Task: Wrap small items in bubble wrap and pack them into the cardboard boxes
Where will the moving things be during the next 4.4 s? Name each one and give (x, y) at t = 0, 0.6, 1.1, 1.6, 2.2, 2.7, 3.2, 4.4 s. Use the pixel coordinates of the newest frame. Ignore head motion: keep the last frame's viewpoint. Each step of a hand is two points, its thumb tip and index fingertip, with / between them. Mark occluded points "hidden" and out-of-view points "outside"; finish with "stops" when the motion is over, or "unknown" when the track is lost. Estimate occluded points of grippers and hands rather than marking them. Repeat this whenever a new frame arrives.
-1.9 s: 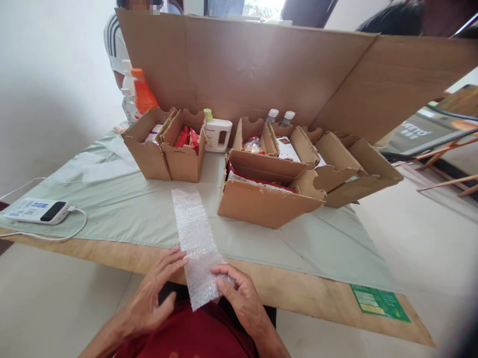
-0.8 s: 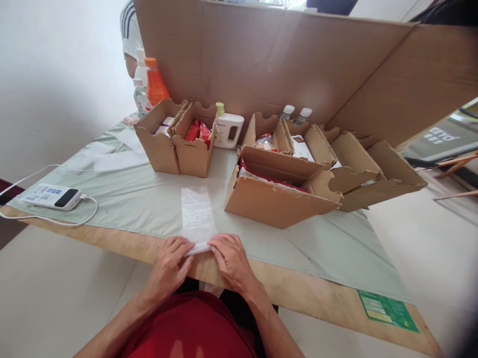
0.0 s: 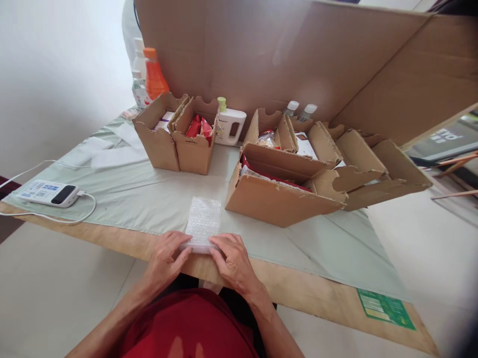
bubble wrap strip: (202, 229) (201, 234) (202, 231) (212, 266) (318, 277) (295, 158) (272, 174) (273, 176)
left hand: (189, 246)/(193, 239) (190, 244)/(194, 234) (183, 239)/(177, 222) (211, 263)/(209, 226) (260, 188)/(267, 170) (267, 180)/(262, 182) (267, 180)/(261, 181) (268, 186)/(261, 186)
right hand: (214, 247)/(207, 241) (216, 249)/(211, 238) (210, 239)/(206, 229) (219, 258)/(218, 236) (324, 266)/(317, 246) (308, 164)/(304, 160) (287, 172)/(288, 177) (292, 177)/(291, 178)

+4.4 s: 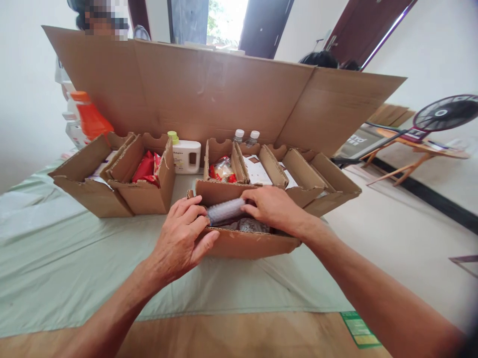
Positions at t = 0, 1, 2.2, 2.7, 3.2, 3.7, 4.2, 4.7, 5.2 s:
bubble wrap strip: (226, 210) (191, 168) stops
cardboard box with silver and maroon pouch: (243, 227) (239, 225) (230, 273) (199, 264) (199, 234) (193, 230) (181, 226) (168, 228) (175, 195)
left hand: (216, 230)/(211, 228) (209, 235)/(201, 211) (178, 263)/(181, 229) (151, 241)/(151, 219) (160, 219)/(156, 200) (165, 222)/(164, 201) (166, 222)/(166, 201) (162, 222)/(166, 201) unknown
right hand: (244, 206)/(245, 206) (268, 242)/(266, 229) (254, 313)/(272, 275) (240, 300)/(250, 269) (219, 270)/(226, 244) (213, 270)/(220, 250) (207, 264)/(214, 258) (201, 265)/(211, 259) (193, 221)/(202, 219)

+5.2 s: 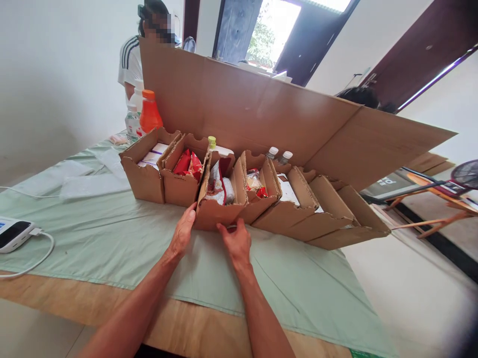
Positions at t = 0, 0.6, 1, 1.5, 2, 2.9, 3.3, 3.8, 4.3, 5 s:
cardboard box with silver and maroon pouch: (222, 196) (224, 167) stops
cardboard box with red packets: (184, 172) (184, 172) (184, 172) (181, 177) (204, 256) (244, 230) stops
bubble wrap sheet: (95, 185) (95, 185) (95, 185) (95, 185) (95, 185) (95, 185) (95, 185) (95, 185) (94, 181) (126, 261)
right hand: (219, 222)/(227, 222) (208, 219)/(210, 203) (202, 207)/(203, 190) (184, 189)/(178, 187) (255, 277)/(249, 269) (257, 258)/(260, 246) (253, 261)/(254, 256) (252, 260)/(254, 258) (253, 259)/(255, 256) (264, 268)/(264, 257)

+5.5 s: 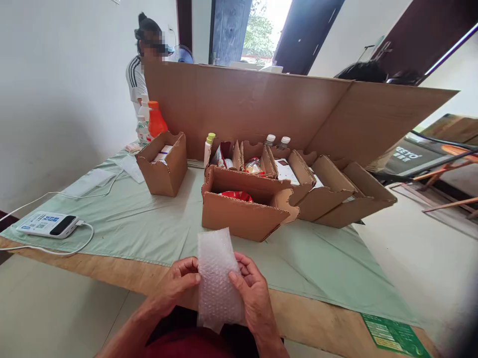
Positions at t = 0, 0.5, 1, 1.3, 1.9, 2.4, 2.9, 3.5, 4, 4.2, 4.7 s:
bubble wrap sheet: (219, 278) (204, 257) (218, 267) (221, 269) (222, 275) (225, 272) (221, 272) (214, 276) (210, 270) (203, 264) (213, 282)
left hand: (202, 274)/(203, 276) (204, 274)/(210, 264) (189, 251)/(194, 256) (199, 245)/(201, 242) (214, 259)/(219, 243) (211, 277)/(219, 261) (187, 291)/(196, 276) (210, 317)/(229, 302) (191, 294)/(201, 294) (177, 282)/(187, 282) (182, 288)/(191, 280)
right hand: (232, 270)/(229, 254) (206, 291)/(196, 278) (253, 269)/(251, 262) (253, 264)/(249, 259) (227, 257)/(221, 244) (243, 274)/(240, 260) (242, 288)/(237, 275) (235, 309)/(228, 296) (247, 301)/(235, 273) (245, 277)/(234, 268) (252, 288)/(247, 291)

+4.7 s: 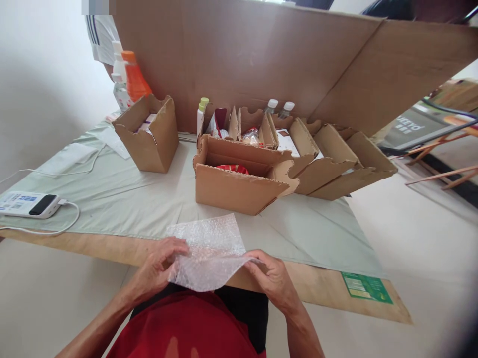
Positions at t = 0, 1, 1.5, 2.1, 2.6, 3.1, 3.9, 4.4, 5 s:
bubble wrap sheet: (208, 254) (198, 239) (199, 241) (199, 239) (199, 236) (192, 240) (193, 237) (191, 230) (190, 230)
left hand: (178, 260)/(187, 252) (166, 251)/(165, 253) (171, 246)/(168, 252) (170, 220)/(174, 215) (175, 212)/(181, 206) (164, 254)/(178, 236) (183, 262)/(193, 253) (180, 245)/(182, 241) (179, 243)/(181, 232)
right hand: (247, 257)/(242, 260) (233, 237)/(234, 230) (228, 239)/(227, 239) (218, 255)/(223, 229) (212, 262)/(216, 236) (202, 270)/(211, 240) (212, 258)/(204, 234) (204, 239)/(201, 226) (203, 238)/(201, 223)

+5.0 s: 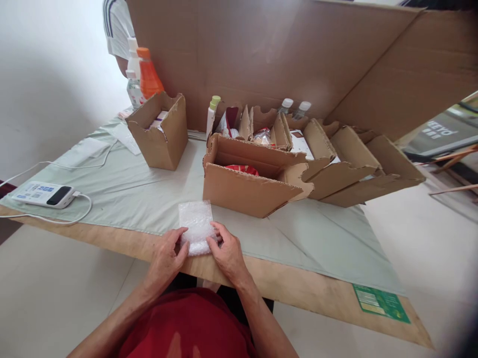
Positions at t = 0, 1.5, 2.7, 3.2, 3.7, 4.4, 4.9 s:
left hand: (185, 241)/(187, 231) (186, 236)/(188, 226) (190, 237)/(189, 234) (189, 236)/(189, 233) (189, 233)/(188, 233) (189, 229)/(189, 228) (187, 220)/(187, 217)
right hand: (209, 238)/(208, 223) (207, 247)/(200, 237) (206, 240)/(204, 238) (207, 240)/(205, 239) (211, 237)/(209, 226) (208, 231)/(209, 234) (206, 220)/(208, 216)

